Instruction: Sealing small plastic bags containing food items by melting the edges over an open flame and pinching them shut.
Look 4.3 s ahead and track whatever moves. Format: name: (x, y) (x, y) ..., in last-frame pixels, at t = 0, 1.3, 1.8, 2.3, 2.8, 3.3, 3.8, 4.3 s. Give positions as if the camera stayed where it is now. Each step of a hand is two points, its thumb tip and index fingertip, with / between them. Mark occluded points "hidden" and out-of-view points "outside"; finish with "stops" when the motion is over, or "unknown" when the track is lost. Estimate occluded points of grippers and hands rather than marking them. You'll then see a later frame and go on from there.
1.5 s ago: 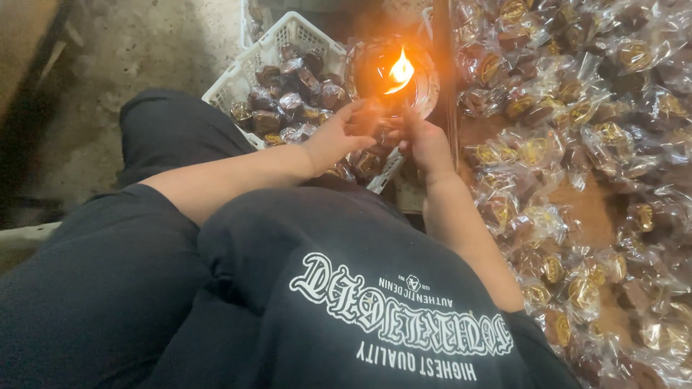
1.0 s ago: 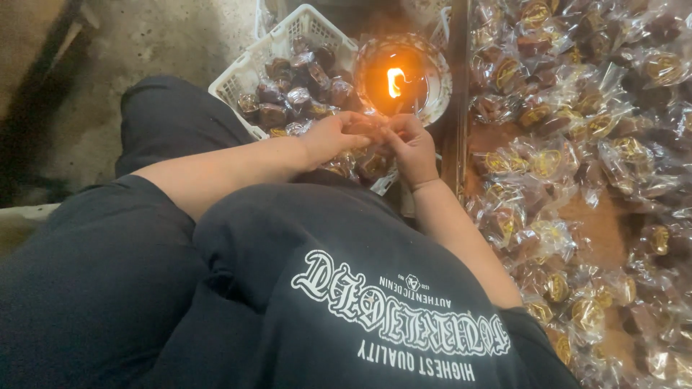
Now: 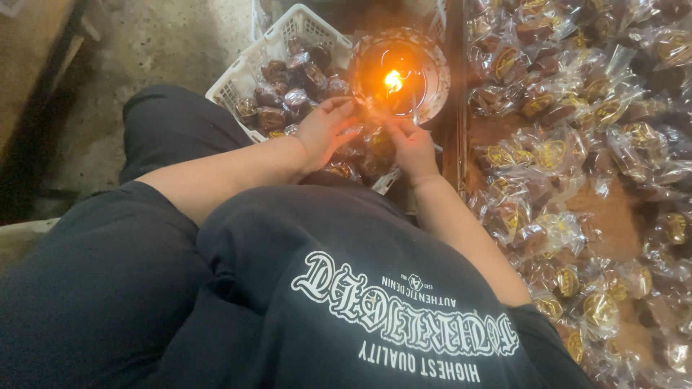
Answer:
clear bag with brown cake and gold label: (377, 134) (317, 113) hidden hidden hidden hidden hidden hidden
clear bag with brown cake and gold label: hidden hidden (488, 147) (371, 125) (368, 128) (372, 148) (387, 132) (376, 137)
left hand: (353, 102)/(351, 98) (321, 125)/(309, 102) (332, 126)/(330, 111) (366, 137)/(371, 115) (361, 128)/(357, 113) (373, 131)/(374, 128) (354, 113)/(353, 100) (369, 147)/(366, 126)
right hand: (380, 121)/(381, 124) (389, 128)/(395, 118) (480, 155)/(486, 138) (392, 118)/(413, 86) (422, 109)/(413, 114) (381, 127)/(388, 120) (387, 114)/(390, 117) (385, 122)/(382, 119)

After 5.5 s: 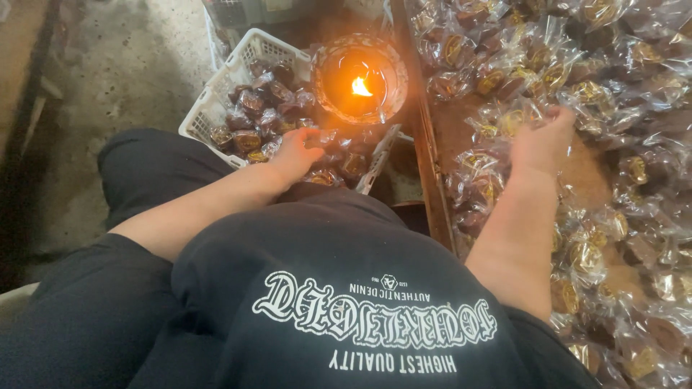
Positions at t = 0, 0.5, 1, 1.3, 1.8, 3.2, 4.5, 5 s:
clear bag with brown cake and gold label: hidden (558, 128) (358, 147) (337, 146) (344, 157) (274, 120) hidden hidden
clear bag with brown cake and gold label: hidden hidden hidden hidden hidden hidden (488, 84) (344, 138)
left hand: (319, 150)/(316, 135) (324, 151)/(323, 138) (357, 157)/(362, 129) (339, 146)/(334, 126) (345, 138)/(342, 131) (273, 139)/(266, 115) (334, 133)/(335, 116) (339, 143)/(334, 135)
right hand: (526, 136)/(546, 111) (539, 117)/(575, 125) (352, 133)/(350, 128) (327, 136)/(329, 122) (347, 128)/(351, 127) (351, 125)/(351, 122) (491, 86)/(517, 60) (351, 137)/(362, 126)

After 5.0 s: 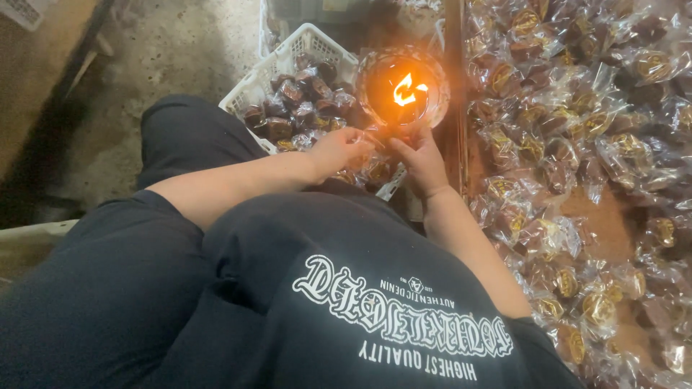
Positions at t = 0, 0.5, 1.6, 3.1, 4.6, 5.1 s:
clear bag with brown cake and gold label: (381, 140) (365, 158) (372, 134) (366, 139) (369, 132) (371, 130)
left hand: (375, 144)/(369, 136) (369, 138)/(366, 135) (356, 107)/(372, 117) (378, 162)/(375, 136) (382, 145)/(377, 126) (375, 135)/(365, 127)
right hand: (389, 140)/(401, 132) (385, 135)/(391, 127) (388, 138)/(390, 126) (362, 156)/(366, 125) (371, 149)/(379, 120) (373, 151)/(383, 134)

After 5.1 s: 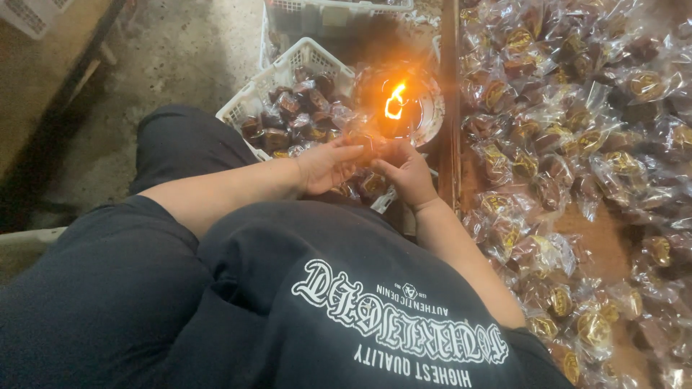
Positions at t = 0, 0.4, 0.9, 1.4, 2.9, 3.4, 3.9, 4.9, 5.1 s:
clear bag with brown cake and gold label: (364, 145) (363, 150) (371, 171) (372, 170) (373, 170) hidden hidden hidden hidden
clear bag with brown cake and gold label: hidden hidden hidden hidden hidden (494, 148) (357, 150) (364, 153) (366, 168)
left hand: (368, 149)/(358, 141) (375, 179)/(376, 163) (371, 170)/(375, 153) (374, 152)/(373, 148) (357, 172)/(370, 163) (353, 156)/(346, 138) (359, 140)/(359, 137) (361, 155)/(358, 134) (373, 150)/(370, 139)
right hand: (367, 165)/(377, 148) (368, 155)/(379, 144) (389, 143)/(390, 138) (370, 151)/(377, 148) (384, 148)/(386, 142) (485, 151)/(499, 145) (345, 173)/(365, 148) (419, 129)/(387, 128) (379, 146)/(377, 152)

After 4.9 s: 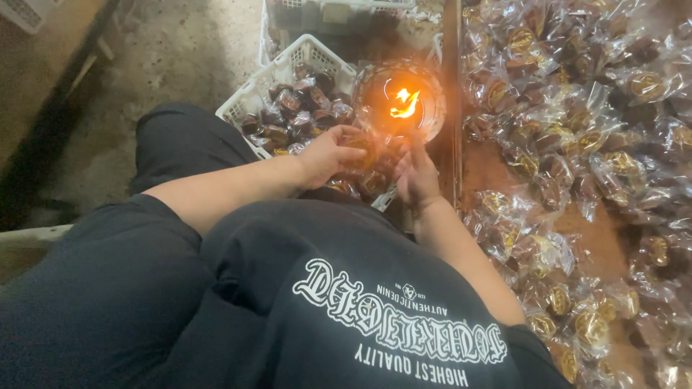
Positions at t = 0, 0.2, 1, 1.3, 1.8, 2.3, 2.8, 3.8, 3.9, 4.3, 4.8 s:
clear bag with brown cake and gold label: (365, 151) (368, 166) (386, 150) (369, 160) (320, 132) hidden hidden hidden hidden hidden hidden
clear bag with brown cake and gold label: hidden hidden hidden hidden hidden (512, 154) (452, 130) (373, 157) (367, 165) (503, 115) hidden
left hand: (363, 153)/(360, 132) (375, 148)/(372, 137) (364, 141)/(364, 131) (365, 173)/(368, 150) (323, 150)/(317, 121) (336, 151)/(336, 142) (366, 148)/(365, 134) (361, 168)/(366, 142) (360, 169)/(367, 150) (273, 131)/(276, 113) (196, 138)/(183, 119)
right hand: (421, 127)/(389, 125) (381, 144)/(379, 150) (399, 132)/(400, 134) (377, 138)/(376, 150) (384, 144)/(385, 144) (497, 155)/(536, 145) (449, 112)/(445, 121) (370, 156)/(376, 141) (374, 151)/(375, 148) (523, 101)/(516, 110) (506, 45)/(535, 45)

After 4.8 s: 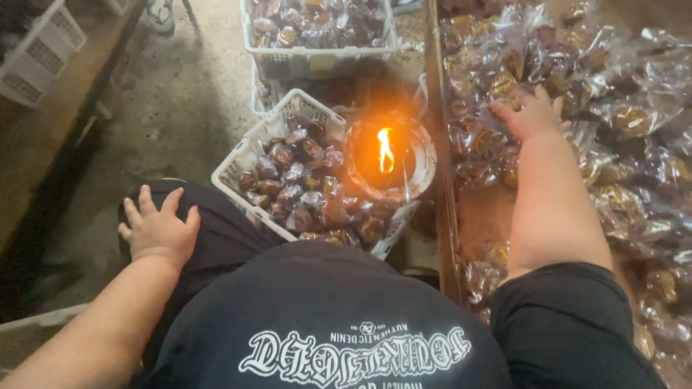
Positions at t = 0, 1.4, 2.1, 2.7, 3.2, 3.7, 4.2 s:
clear bag with brown cake and gold label: hidden (546, 212) (579, 198) (381, 204) (370, 221) (366, 231) (393, 201)
left hand: (194, 211)/(181, 192) (200, 214)/(192, 197) (236, 194)/(222, 171) (358, 210)/(355, 189) (368, 198)/(378, 199) (360, 203)/(361, 197) (354, 197)/(353, 186)
right hand: (490, 102)/(518, 95) (516, 224)/(538, 216) (602, 192)/(596, 186) (398, 196)/(396, 190) (379, 213)/(383, 210) (367, 212)/(374, 204) (395, 187)/(393, 191)

